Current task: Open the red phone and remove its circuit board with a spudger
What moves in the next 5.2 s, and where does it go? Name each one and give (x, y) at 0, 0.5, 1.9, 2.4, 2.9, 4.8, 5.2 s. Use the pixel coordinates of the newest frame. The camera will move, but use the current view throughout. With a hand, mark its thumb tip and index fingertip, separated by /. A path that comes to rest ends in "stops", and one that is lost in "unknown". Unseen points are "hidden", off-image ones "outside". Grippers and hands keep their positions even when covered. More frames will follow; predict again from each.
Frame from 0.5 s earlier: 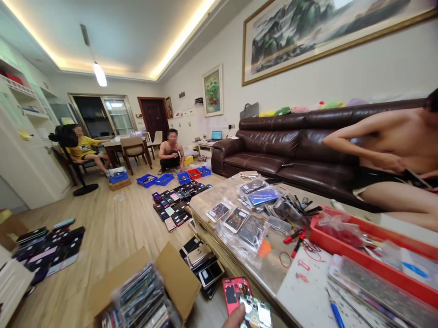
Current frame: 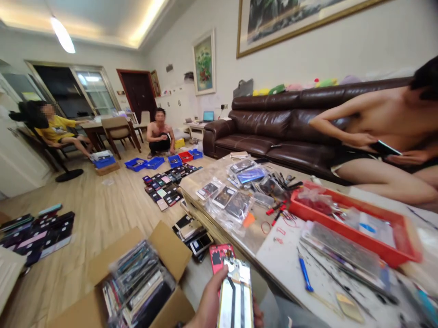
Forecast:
opened red phone with its back cover: (233, 290) (240, 314) (243, 320) (244, 326) (245, 325) outside outside
green spudger: hidden hidden outside (307, 314) outside outside (323, 325)
left hand: (226, 263)/(252, 296) (235, 275)/(264, 313) (231, 268)/(267, 304) (233, 270)/(272, 310) (232, 272)/(271, 316) (245, 283)/outside (247, 285)/outside

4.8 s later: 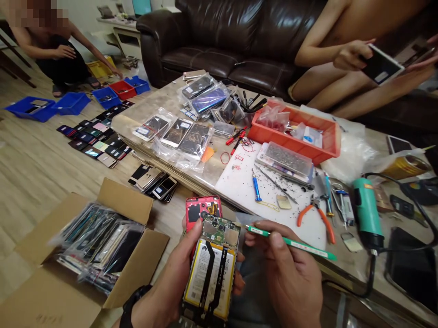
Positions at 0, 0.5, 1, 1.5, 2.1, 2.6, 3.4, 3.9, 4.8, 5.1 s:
green spudger: (285, 241) (277, 243) (276, 244) (273, 243) (273, 247) (271, 267) (257, 282) (260, 279) (269, 279) (268, 277)
left hand: (199, 222)/(242, 259) (201, 224)/(240, 258) (202, 224)/(240, 256) (203, 225)/(240, 258) (203, 225)/(240, 263) (203, 226)/(240, 268) (206, 223)/(223, 236) (207, 226)/(223, 237) (207, 226)/(224, 243) (203, 223)/(228, 240)
right hand: (271, 232)/(256, 227) (254, 233)/(246, 231) (254, 233)/(245, 231) (251, 235)/(242, 233) (250, 237)/(242, 234) (244, 254)/(238, 251) (235, 259)/(227, 249) (238, 258)/(233, 245) (245, 259)/(236, 250) (246, 258)/(237, 252)

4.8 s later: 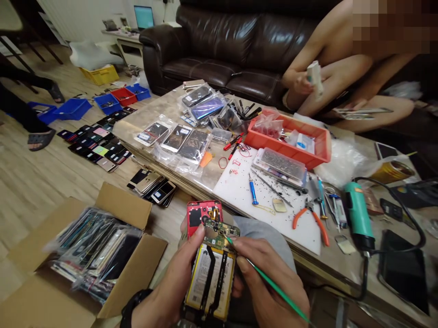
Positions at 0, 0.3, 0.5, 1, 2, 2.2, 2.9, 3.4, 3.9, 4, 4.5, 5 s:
green spudger: (264, 276) (263, 274) (262, 277) (262, 297) (270, 285) (267, 279) (269, 281) (268, 285) (256, 299) (255, 299) (303, 290) (299, 270)
left hand: (205, 227)/(222, 245) (202, 224)/(226, 241) (202, 224)/(223, 237) (205, 224)/(220, 224) (203, 227)/(226, 242) (204, 227)/(225, 239) (203, 227)/(219, 239) (205, 227)/(219, 239) (206, 228)/(220, 233) (207, 228)/(221, 233) (203, 227)/(228, 246) (198, 227)/(238, 267)
right hand: (242, 258)/(233, 250) (243, 257)/(234, 250) (242, 259)/(232, 254) (238, 272)/(226, 264) (247, 263)/(236, 253) (245, 262)/(235, 252) (247, 262)/(236, 252) (245, 266)/(233, 257) (236, 276)/(223, 270) (234, 276)/(222, 269) (275, 265)/(268, 252) (284, 255)/(271, 239)

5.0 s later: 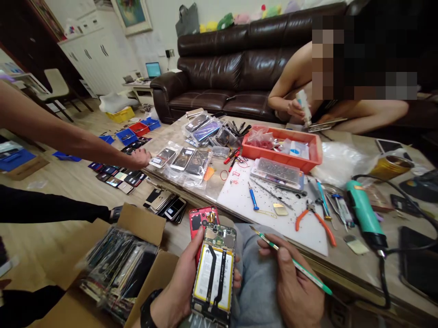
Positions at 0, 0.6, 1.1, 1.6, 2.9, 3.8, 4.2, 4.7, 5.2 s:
green spudger: (292, 261) (285, 261) (283, 264) (258, 261) (259, 231) (261, 255) (259, 258) (251, 269) (254, 268)
left hand: (203, 230)/(238, 261) (214, 239)/(236, 261) (208, 235)/(235, 259) (204, 230)/(224, 240) (207, 229)/(240, 258) (207, 231)/(240, 264) (208, 232)/(237, 262) (210, 229)/(227, 238) (211, 229)/(226, 238)
right hand: (277, 248)/(267, 237) (268, 248)/(260, 238) (265, 252)/(255, 241) (242, 253)/(230, 245) (243, 227)/(234, 229) (241, 249)/(230, 244) (241, 249)/(230, 243) (238, 259)/(225, 246) (241, 261)/(229, 245)

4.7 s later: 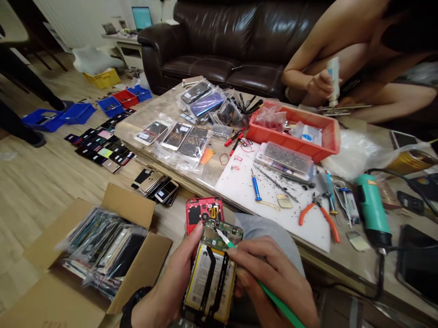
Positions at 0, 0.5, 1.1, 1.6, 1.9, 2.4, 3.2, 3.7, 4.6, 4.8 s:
green spudger: (261, 285) (265, 284) (275, 285) (278, 280) (281, 273) (268, 285) (265, 288) (272, 288) (274, 288) (278, 285)
left hand: (207, 225)/(225, 234) (208, 226)/(225, 234) (206, 226)/(222, 234) (204, 227)/(233, 247) (203, 226)/(241, 264) (207, 225)/(223, 233) (209, 226)/(225, 239) (204, 227)/(219, 239) (206, 226)/(220, 231) (206, 226)/(223, 236)
right hand: (242, 267)/(227, 254) (244, 268)/(233, 252) (251, 274)/(236, 257) (253, 265)/(238, 253) (257, 261)/(241, 252) (245, 268)/(232, 258) (242, 271)/(229, 256) (253, 278)/(238, 259) (250, 276)/(236, 260) (253, 270)/(239, 257)

